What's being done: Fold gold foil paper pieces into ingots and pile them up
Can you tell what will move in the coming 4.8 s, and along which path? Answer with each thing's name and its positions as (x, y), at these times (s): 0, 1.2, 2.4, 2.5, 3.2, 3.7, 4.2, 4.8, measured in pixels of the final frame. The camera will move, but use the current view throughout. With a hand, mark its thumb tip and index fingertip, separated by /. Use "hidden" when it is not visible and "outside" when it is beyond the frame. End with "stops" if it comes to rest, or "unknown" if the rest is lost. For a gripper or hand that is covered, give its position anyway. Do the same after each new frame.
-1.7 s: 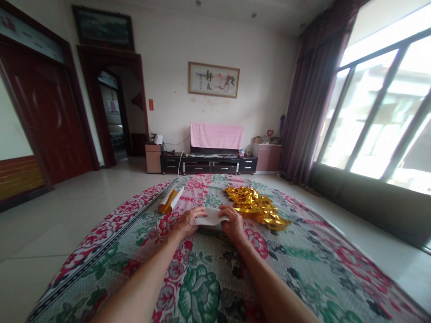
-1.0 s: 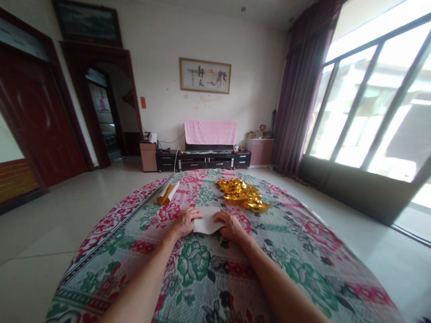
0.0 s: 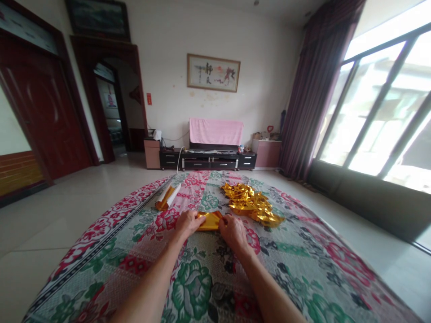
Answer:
left hand: (204, 217)/(198, 222) (203, 218)/(200, 205) (206, 212)/(205, 210) stops
right hand: (224, 220)/(222, 225) (223, 218)/(219, 213) (224, 212)/(223, 214) (224, 212)/(222, 214) (225, 212)/(225, 216) (226, 212)/(223, 212) stops

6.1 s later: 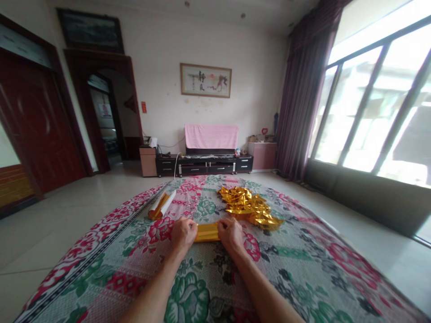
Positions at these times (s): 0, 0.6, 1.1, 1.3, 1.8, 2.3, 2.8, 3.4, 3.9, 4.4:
left hand: (194, 224)/(195, 228) (193, 225)/(193, 229) (194, 225)/(196, 227) (194, 225)/(196, 228) (206, 233)/(197, 230) (204, 237)/(197, 230) (194, 240)/(196, 227) (184, 242)/(195, 228) (205, 235)/(195, 232) (206, 240)/(195, 233)
right hand: (222, 223)/(218, 225) (220, 225)/(219, 228) (220, 225)/(218, 226) (220, 225)/(218, 229) (213, 234)/(217, 230) (213, 236)/(217, 231) (216, 238)/(217, 232) (221, 235)/(217, 230) (222, 234)/(218, 231) (218, 237)/(218, 233)

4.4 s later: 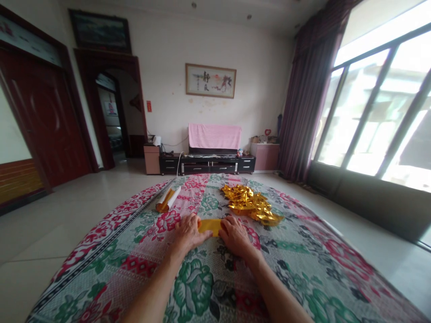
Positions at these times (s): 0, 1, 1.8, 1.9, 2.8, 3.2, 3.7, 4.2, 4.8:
left hand: (210, 232)/(200, 225) (198, 236)/(200, 227) (197, 237)/(201, 222) (197, 238)/(202, 220) (202, 228)/(208, 232) (205, 230)/(208, 232) (203, 228)/(206, 227) (201, 224)/(205, 218) (201, 222)/(204, 218)
right hand: (221, 230)/(221, 226) (231, 228)/(222, 218) (218, 240)/(208, 237) (217, 239)/(208, 236) (216, 235)/(209, 235) (216, 233)/(209, 234) (221, 227)/(216, 229) (221, 223)/(217, 225) (221, 222)/(221, 225)

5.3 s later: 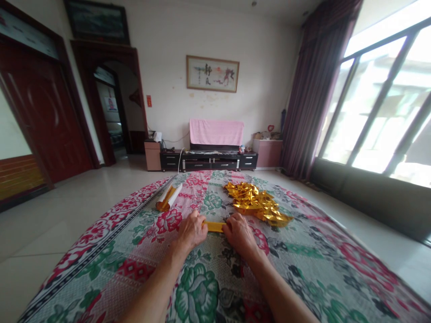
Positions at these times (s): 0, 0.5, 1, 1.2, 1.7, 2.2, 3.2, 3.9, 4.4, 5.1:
gold foil sheet with white backing: (215, 227) (215, 227) (215, 227) (216, 224) (216, 219) (215, 220) (210, 219) stops
left hand: (204, 223)/(206, 222) (203, 224)/(204, 222) (204, 224)/(206, 225) (205, 222)/(206, 223) (207, 217)/(207, 212) (205, 215)/(205, 211) (206, 209)/(205, 207) (207, 210)/(206, 209) (207, 211)/(206, 210) (204, 210)/(203, 208)
right hand: (226, 224)/(227, 228) (227, 225)/(228, 228) (228, 226)/(228, 225) (229, 223)/(227, 224) (229, 219)/(228, 217) (228, 220)/(226, 220) (222, 225)/(218, 221) stops

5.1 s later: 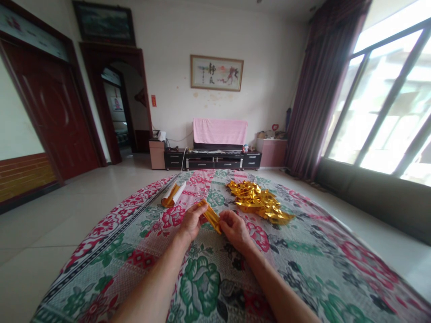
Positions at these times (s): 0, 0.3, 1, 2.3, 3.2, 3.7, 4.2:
gold foil sheet with white backing: (212, 217) (215, 219) (218, 224) stops
left hand: (207, 206)/(206, 205) (207, 209)/(207, 210) (207, 217)/(207, 221) (214, 224)/(207, 220) stops
right hand: (221, 222)/(219, 217) (225, 222)/(223, 215) (230, 224)/(225, 223) (229, 227)/(226, 228) (224, 225)/(230, 226) (233, 228)/(231, 227) (226, 226)/(231, 226)

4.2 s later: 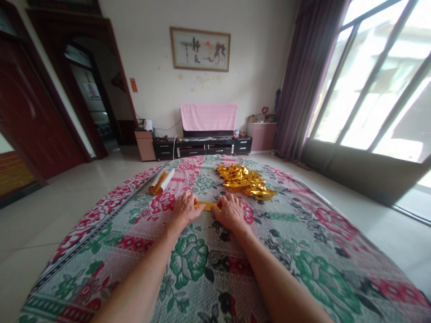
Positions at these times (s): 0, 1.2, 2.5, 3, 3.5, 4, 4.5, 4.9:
gold foil sheet with white backing: (208, 206) (204, 205) (205, 200) (207, 191) (206, 192) (209, 193) (210, 193) (208, 196)
left hand: (203, 205)/(196, 203) (186, 203)/(195, 198) (196, 200)/(200, 189) (205, 192)/(207, 192) (204, 191)/(205, 190) (207, 190)/(209, 187) (208, 194)/(211, 189) (199, 195)/(200, 181)
right hand: (214, 206)/(219, 206) (215, 206)/(219, 203) (217, 201)/(214, 201) (217, 195)/(216, 194) (214, 196)/(215, 189) (213, 198)/(212, 192) (216, 197)/(216, 189) (218, 198)/(215, 190)

